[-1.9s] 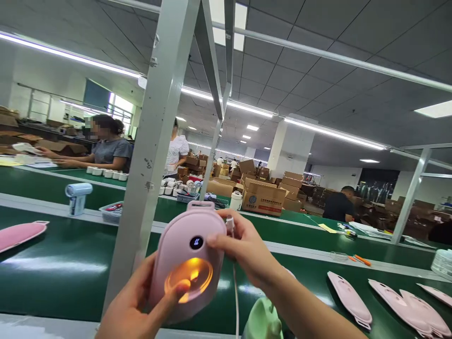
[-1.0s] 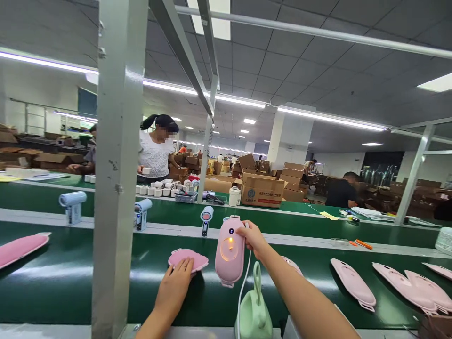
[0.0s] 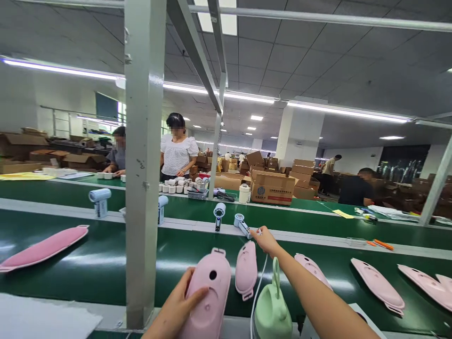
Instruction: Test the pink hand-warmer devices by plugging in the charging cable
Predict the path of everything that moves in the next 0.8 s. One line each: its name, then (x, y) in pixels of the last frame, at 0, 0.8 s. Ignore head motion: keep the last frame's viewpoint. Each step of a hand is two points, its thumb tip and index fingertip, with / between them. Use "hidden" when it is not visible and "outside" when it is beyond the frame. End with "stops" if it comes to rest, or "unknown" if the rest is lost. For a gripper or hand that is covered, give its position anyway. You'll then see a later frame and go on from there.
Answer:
pink hand warmer: (208, 298) (174, 278)
white charging cable: (253, 279) (232, 283)
left hand: (206, 282)/(205, 276) (172, 264)/(166, 250)

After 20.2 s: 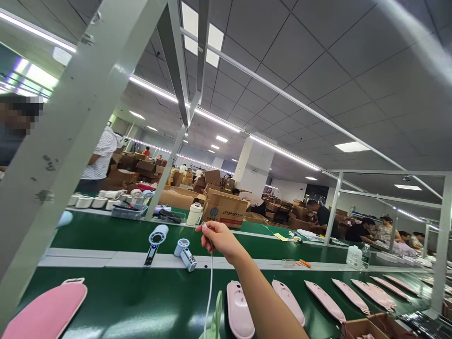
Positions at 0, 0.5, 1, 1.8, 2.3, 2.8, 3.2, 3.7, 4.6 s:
pink hand warmer: hidden hidden hidden (185, 281) (187, 298) (171, 319) stops
pink hand warmer: (48, 312) (48, 312) (48, 312) (64, 321) (100, 311) (51, 319) outside outside (65, 279)
white charging cable: (211, 281) (202, 285) (170, 318) (207, 316) (201, 322) (203, 320) (172, 319) outside (168, 334)
right hand: (198, 225)/(195, 233) (185, 221)/(178, 226) (126, 285)/(138, 252) (207, 246)/(208, 245) (200, 258)/(202, 256) (196, 258)/(197, 258) (142, 262)/(137, 256) (94, 303)/(137, 248) (113, 290)/(98, 334)

